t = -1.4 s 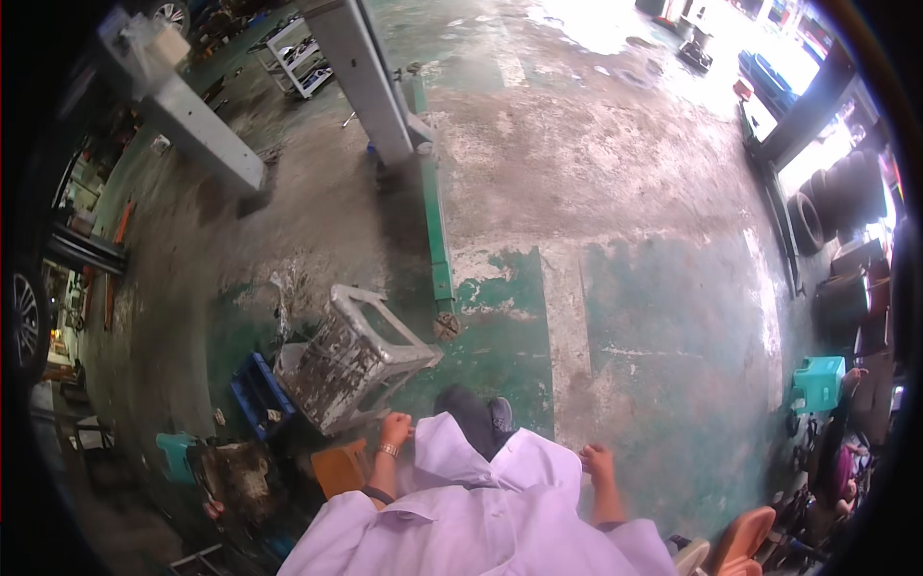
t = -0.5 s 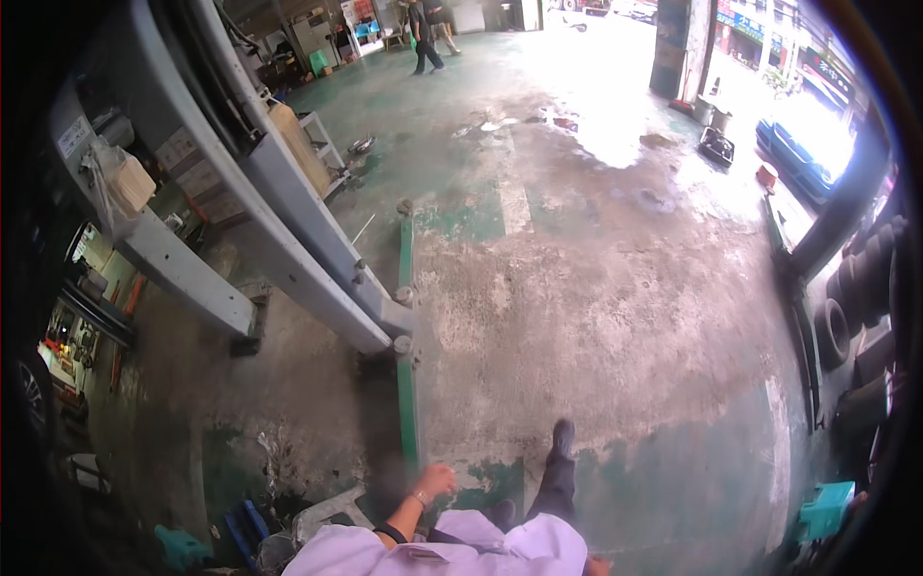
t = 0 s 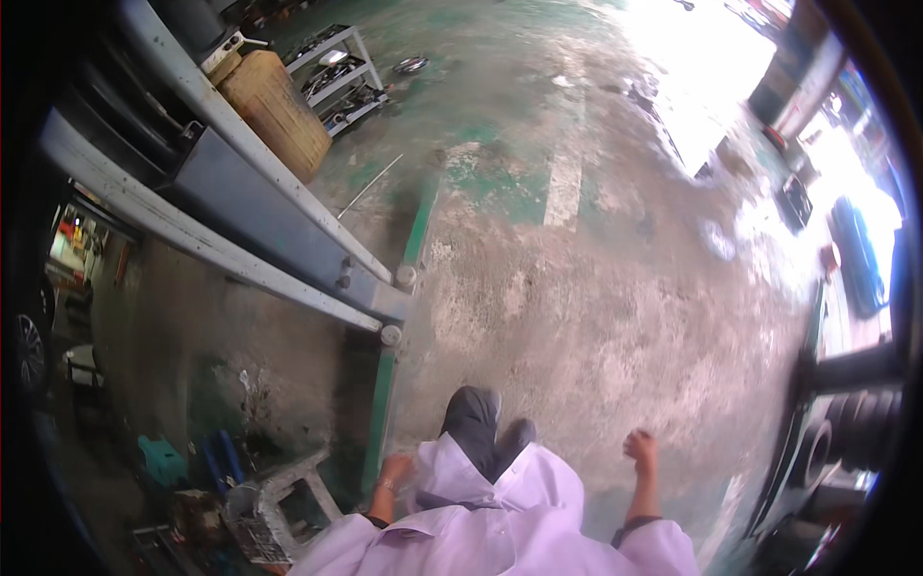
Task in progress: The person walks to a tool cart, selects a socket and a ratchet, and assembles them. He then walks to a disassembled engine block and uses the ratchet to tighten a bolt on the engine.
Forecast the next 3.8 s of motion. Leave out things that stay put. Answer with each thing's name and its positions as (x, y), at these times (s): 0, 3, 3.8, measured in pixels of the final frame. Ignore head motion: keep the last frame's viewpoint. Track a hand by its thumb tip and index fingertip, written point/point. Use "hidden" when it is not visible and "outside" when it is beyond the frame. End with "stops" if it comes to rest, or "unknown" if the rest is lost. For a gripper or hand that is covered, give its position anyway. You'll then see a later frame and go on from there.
left hand: (408, 462)/(410, 466) (400, 106)/(404, 110) (385, 102)/(390, 105)
right hand: (634, 432)/(634, 431) (411, 55)/(415, 58) (344, 81)/(345, 82)

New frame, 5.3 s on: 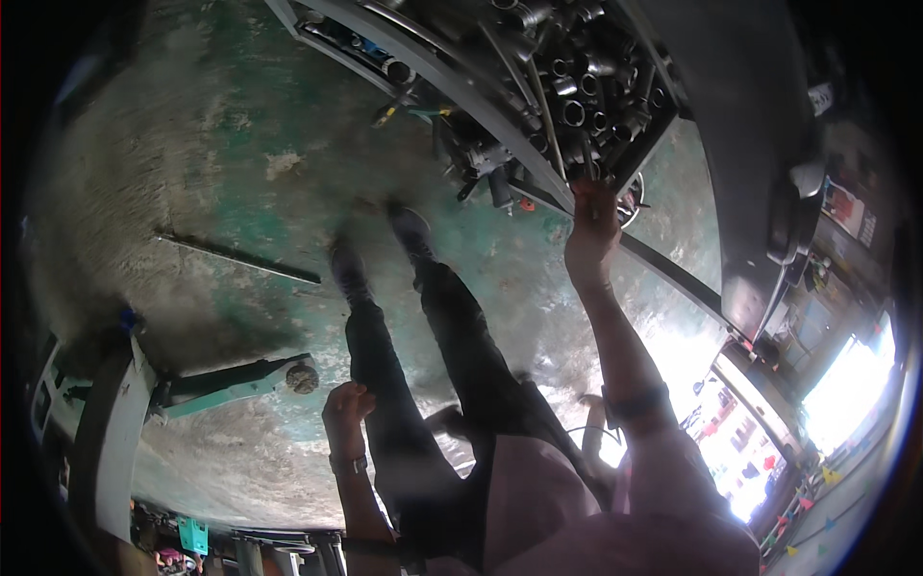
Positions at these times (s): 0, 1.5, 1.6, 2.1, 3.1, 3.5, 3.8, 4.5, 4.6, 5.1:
left hand: (350, 388)/(355, 384) (300, 392)/(304, 382) (294, 395)/(296, 386) (298, 380)/(297, 376) (274, 339)/(283, 336) (272, 327)/(284, 324) (292, 327)/(301, 325) (290, 315)/(300, 313) (291, 313)/(301, 312) (296, 295)/(306, 292)
right hand: (588, 197)/(585, 187) (472, 212)/(477, 194) (458, 220)/(462, 204) (457, 268)/(452, 254) (478, 263)/(478, 259) (498, 123)/(496, 115) (478, 31)/(480, 26) (457, 19)/(474, 19) (468, 12)/(475, 18) (464, 40)/(430, 45)

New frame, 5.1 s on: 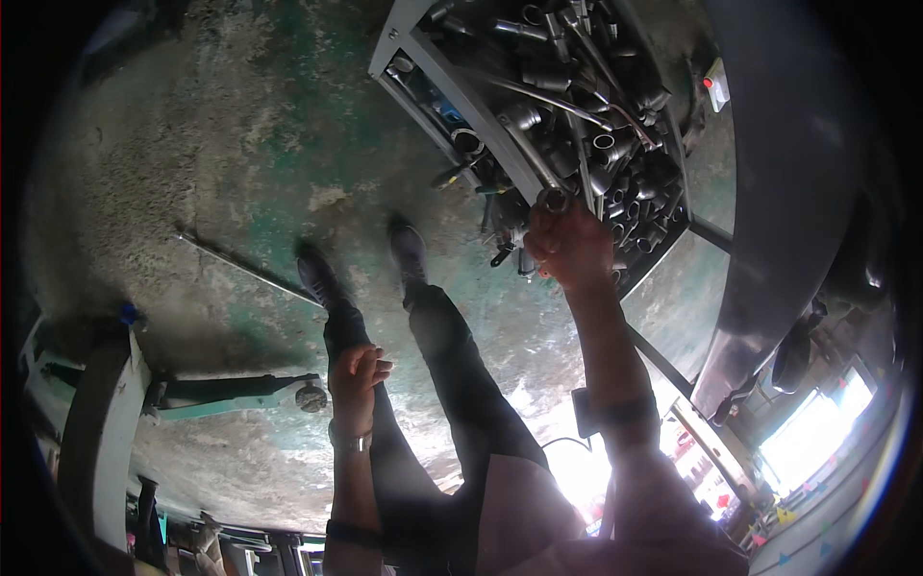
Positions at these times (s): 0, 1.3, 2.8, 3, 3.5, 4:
small steel socket: (554, 202) (369, 346) (396, 357) stops
left hand: (369, 353)/(374, 349) (392, 349)/(387, 337) (418, 363)/(410, 349) stops
right hand: (583, 201)/(558, 197) (530, 277)/(525, 268) (611, 252)/(615, 243) (615, 242)/(617, 233) (589, 217)/(599, 205) (599, 215)/(605, 210)

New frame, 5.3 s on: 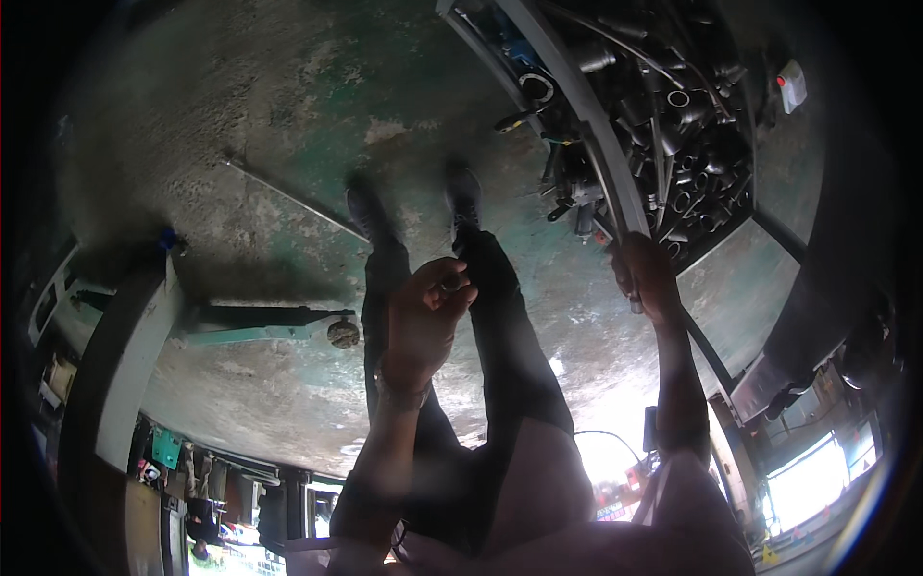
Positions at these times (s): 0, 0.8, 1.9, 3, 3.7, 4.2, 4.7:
small steel socket: (453, 281) (429, 270) (439, 327) (524, 482) (596, 417) (614, 397) (616, 377)
long steel extension bar: (614, 216) (488, 300) hidden hidden hidden hidden hidden
left hand: (471, 290)/(464, 267) (383, 261)/(417, 257) (444, 341)/(435, 317) (526, 486)/(526, 472) (287, 468)/(282, 467) (616, 404)/(613, 394) (619, 383)/(613, 378)
right hand: (621, 238)/(610, 255) (536, 335)/(535, 331) (600, 242)/(614, 224) (548, 369)/(541, 361) (579, 383)/(574, 378) (637, 284)/(632, 284) (651, 250)/(647, 258)

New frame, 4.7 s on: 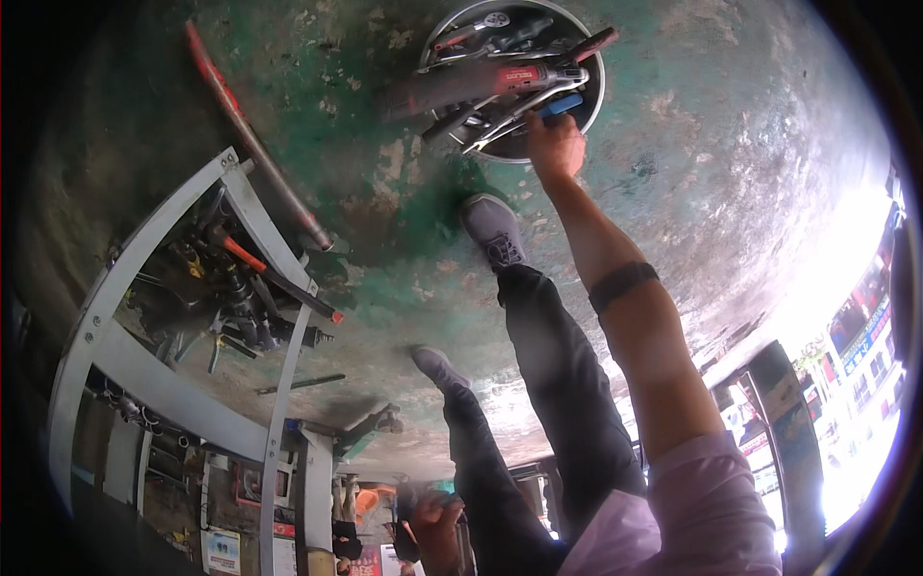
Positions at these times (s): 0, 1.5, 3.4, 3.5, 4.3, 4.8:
small steel socket: (437, 501) outside outside outside outside outside
large chrome ratchet: (512, 115) hidden outside outside outside outside
left hand: (456, 504)/(449, 495) outside outside outside outside outside
right hand: (528, 116)/(552, 125) outside outside outside outside outside

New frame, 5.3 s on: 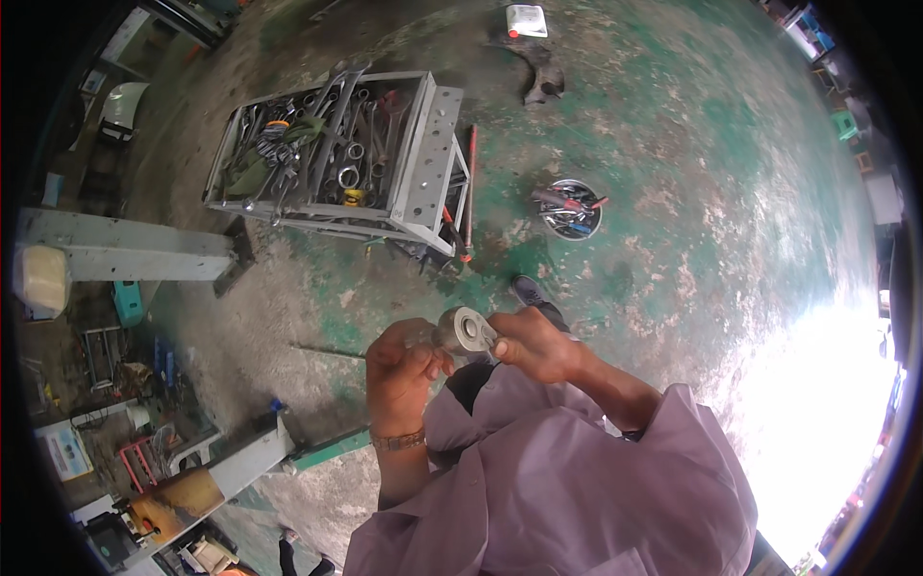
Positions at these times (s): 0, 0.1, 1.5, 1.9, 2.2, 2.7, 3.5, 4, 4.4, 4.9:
small steel socket: (427, 338) (428, 338) (545, 256) (531, 265) (533, 264) (536, 262) (536, 271) (532, 275) (532, 276) (542, 254)
large chrome ratchet: (477, 336) (479, 336) (598, 240) (574, 245) (563, 220) (559, 198) stops
left hand: (421, 350)/(427, 325) (422, 350)/(426, 324) (541, 256)/(541, 257) (528, 261)/(527, 267) (529, 261)/(530, 266) (531, 259)/(533, 264) (531, 268)/(533, 272) (528, 272)/(529, 276) (530, 275)/(533, 278) (538, 252)/(539, 256)
right hand: (491, 346)/(496, 347) (491, 347)/(495, 347) (586, 253)/(587, 259) (571, 256)/(572, 256) (566, 240)/(571, 239) (565, 208)/(572, 212) (575, 211)/(578, 215) (576, 211)/(585, 212) (583, 207)/(590, 212) (589, 197)/(586, 200)

